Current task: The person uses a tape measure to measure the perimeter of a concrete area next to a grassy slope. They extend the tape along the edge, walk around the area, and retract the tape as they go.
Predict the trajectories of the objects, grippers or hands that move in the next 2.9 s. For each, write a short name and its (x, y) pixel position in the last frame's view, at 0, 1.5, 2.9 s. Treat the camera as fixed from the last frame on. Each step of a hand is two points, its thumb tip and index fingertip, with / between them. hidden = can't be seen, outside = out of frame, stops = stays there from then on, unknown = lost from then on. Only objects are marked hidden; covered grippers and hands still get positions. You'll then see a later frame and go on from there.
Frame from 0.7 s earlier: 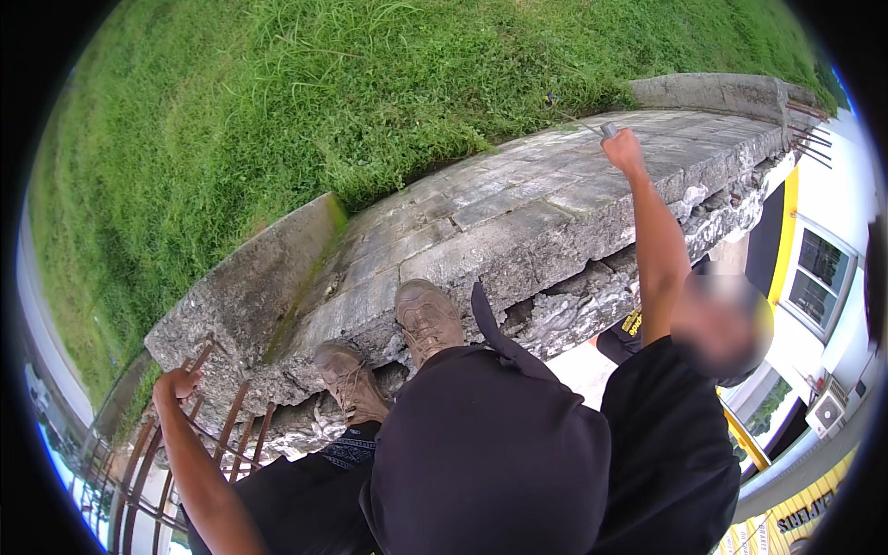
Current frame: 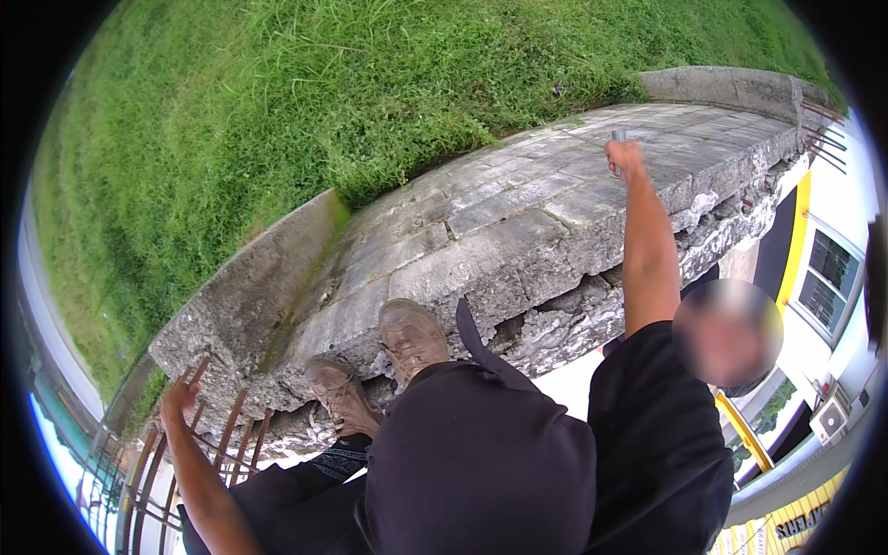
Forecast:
gray tube handle with measuring line: (617, 140) (388, 248) (358, 282)
left hand: (196, 384)/(188, 382) (229, 224)/(231, 212) (354, 277)/(348, 275)
right hand: (607, 147)/(608, 154) (367, 259)/(369, 256) (384, 302)/(385, 288)

